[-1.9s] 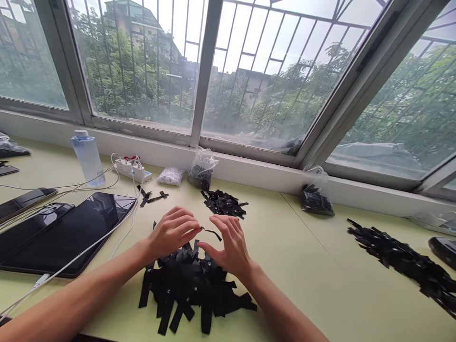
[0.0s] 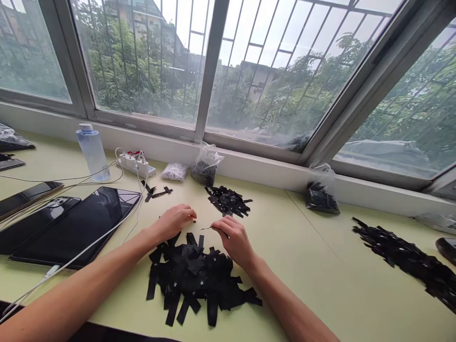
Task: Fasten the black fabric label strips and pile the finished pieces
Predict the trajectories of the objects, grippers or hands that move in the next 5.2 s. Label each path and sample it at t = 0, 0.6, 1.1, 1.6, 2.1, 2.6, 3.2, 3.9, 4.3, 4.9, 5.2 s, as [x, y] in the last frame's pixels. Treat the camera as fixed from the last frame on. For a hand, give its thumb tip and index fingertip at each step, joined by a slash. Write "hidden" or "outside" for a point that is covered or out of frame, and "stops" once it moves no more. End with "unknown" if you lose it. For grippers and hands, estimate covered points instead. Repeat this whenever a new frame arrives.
black fabric label strip: [209, 228] [208, 229] [208, 231] [214, 232] [215, 232] [217, 232] [215, 230] [209, 233] [224, 224] [227, 214] [230, 218]
left hand: [193, 218]/[196, 222] [195, 221]/[194, 223] [201, 224]/[202, 227] [206, 224]/[208, 224] [206, 225]/[210, 225] [206, 226]/[211, 225] [206, 232]/[218, 223] [203, 229]/[207, 234] [205, 225]/[207, 222] [203, 222]/[207, 219] [204, 225]/[207, 226]
right hand: [215, 226]/[210, 230] [212, 228]/[208, 231] [211, 230]/[206, 233] [211, 230]/[206, 231] [214, 230]/[209, 230] [215, 229]/[211, 228] [214, 228]/[211, 228] [213, 235]/[209, 236] [232, 227]/[229, 227] [231, 218]/[226, 218] [218, 244]/[215, 248]

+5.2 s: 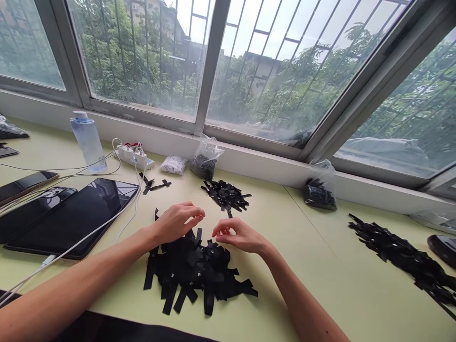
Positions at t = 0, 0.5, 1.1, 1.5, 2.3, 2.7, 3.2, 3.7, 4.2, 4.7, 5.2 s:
black fabric label strip: [210, 244] [210, 245] [214, 231] [211, 224] [209, 211] [209, 215] [210, 210] [207, 212] [208, 218] stops
left hand: [202, 218]/[205, 220] [202, 224]/[208, 224] [205, 225]/[210, 225] [210, 229]/[212, 230] [208, 216]/[209, 218] [209, 219]/[213, 219] [210, 216]/[213, 215] [209, 218]/[210, 222] [211, 224]/[208, 228] [197, 215]/[200, 219] [198, 216]/[201, 217]
right hand: [216, 237]/[213, 241] [216, 243]/[214, 248] [218, 226]/[217, 228] [216, 220]/[215, 221] [214, 219]/[206, 216] [217, 219]/[208, 220] [214, 220]/[207, 217] [212, 222]/[208, 227] [212, 222]/[208, 225] [218, 223]/[212, 223] [217, 221]/[211, 222]

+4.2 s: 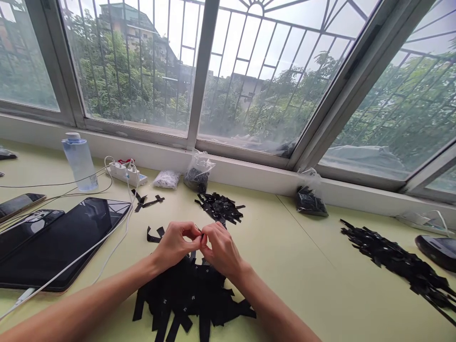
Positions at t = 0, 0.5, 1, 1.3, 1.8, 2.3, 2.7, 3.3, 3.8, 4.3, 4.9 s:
black fabric label strip: [202, 234] [203, 235] [203, 235] [202, 236] [202, 236] [202, 237] [205, 237] [193, 236] [192, 235] [202, 230] [205, 225]
left hand: [204, 240]/[202, 244] [191, 231]/[194, 235] [192, 232]/[195, 233] [195, 236]/[199, 236] [198, 241]/[204, 239] [198, 241]/[200, 242] [197, 241]/[197, 244] [193, 230]/[196, 227] [191, 234]/[190, 236] [192, 225]/[193, 228] [196, 232]/[197, 234]
right hand: [206, 237]/[202, 241] [213, 238]/[206, 239] [212, 236]/[206, 238] [211, 239]/[205, 241] [207, 242]/[204, 244] [212, 235]/[211, 241] [216, 233]/[215, 239] [212, 232]/[210, 235] [197, 234]/[193, 232] [205, 232]/[201, 231] [205, 226]/[203, 233]

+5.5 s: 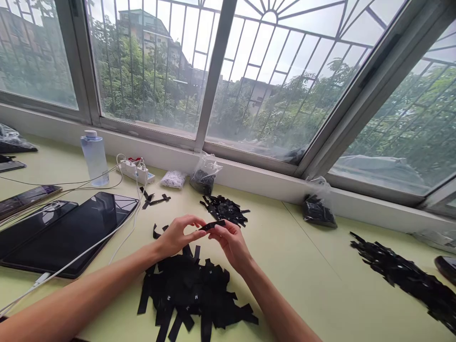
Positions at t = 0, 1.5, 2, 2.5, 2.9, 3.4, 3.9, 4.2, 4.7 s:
black fabric label strip: [212, 225] [191, 218] [192, 219] [195, 221] [197, 225] [204, 230] [205, 231] [205, 231] [209, 232]
left hand: [205, 233]/[208, 227] [194, 213]/[192, 216] [194, 212]/[194, 216] [197, 214]/[196, 218] [199, 218]/[200, 221] [203, 228]/[204, 231] [205, 231]/[205, 233] [205, 231]/[206, 233] [207, 235]/[206, 235]
right hand: [216, 227]/[210, 229] [220, 236]/[218, 237] [221, 236]/[219, 242] [217, 234]/[217, 239] [208, 234]/[210, 237] [201, 238]/[203, 238] [202, 235]/[207, 241] [204, 237]/[204, 240] [210, 235]/[212, 232]

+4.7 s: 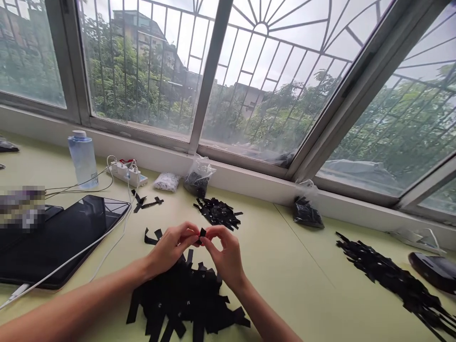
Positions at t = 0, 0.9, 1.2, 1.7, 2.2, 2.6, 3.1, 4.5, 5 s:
black fabric label strip: [202, 235] [202, 233] [202, 233] [203, 231] [203, 232] [202, 233] [202, 235] [188, 227] [183, 222]
left hand: [200, 238]/[199, 238] [199, 239]/[200, 240] [199, 239]/[199, 237] [200, 237]/[200, 239] [199, 237]/[198, 238] [198, 237]/[198, 237] [201, 241]/[201, 241] [190, 226]/[189, 226] [183, 219]/[184, 217]
right hand: [203, 238]/[205, 235] [202, 235]/[201, 236] [201, 235]/[200, 237] [206, 231]/[204, 234] [204, 234]/[202, 234] [204, 235]/[201, 234] [203, 236]/[202, 239] [194, 236]/[189, 234] [191, 237]/[190, 238]

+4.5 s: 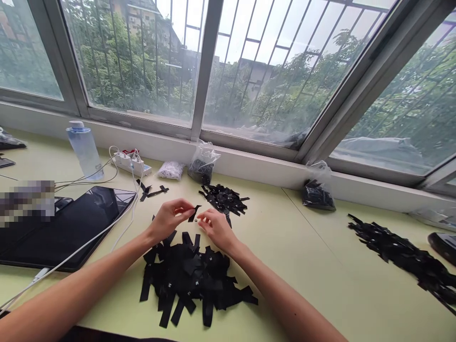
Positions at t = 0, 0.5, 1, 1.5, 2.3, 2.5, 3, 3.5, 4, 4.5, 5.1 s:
black fabric label strip: [194, 213] [187, 208] [184, 209] [186, 213] [192, 218] [193, 217] [193, 218] [194, 217] [198, 218] [223, 205] hidden
left hand: [195, 212]/[195, 212] [188, 206]/[188, 204] [188, 209]/[189, 204] [190, 216]/[191, 212] [194, 215]/[191, 216] [195, 214]/[193, 213] [195, 215]/[195, 215] [192, 215]/[195, 218] [194, 215]/[197, 217] [190, 207]/[195, 206] [180, 200]/[185, 198]
right hand: [200, 222]/[196, 220] [197, 222]/[197, 223] [198, 222]/[199, 224] [195, 216]/[195, 215] [197, 213]/[201, 214] [195, 215]/[200, 215] [198, 215]/[198, 216] [204, 216]/[201, 228] [203, 216]/[194, 218] [221, 204]/[217, 201] [185, 242]/[190, 238]

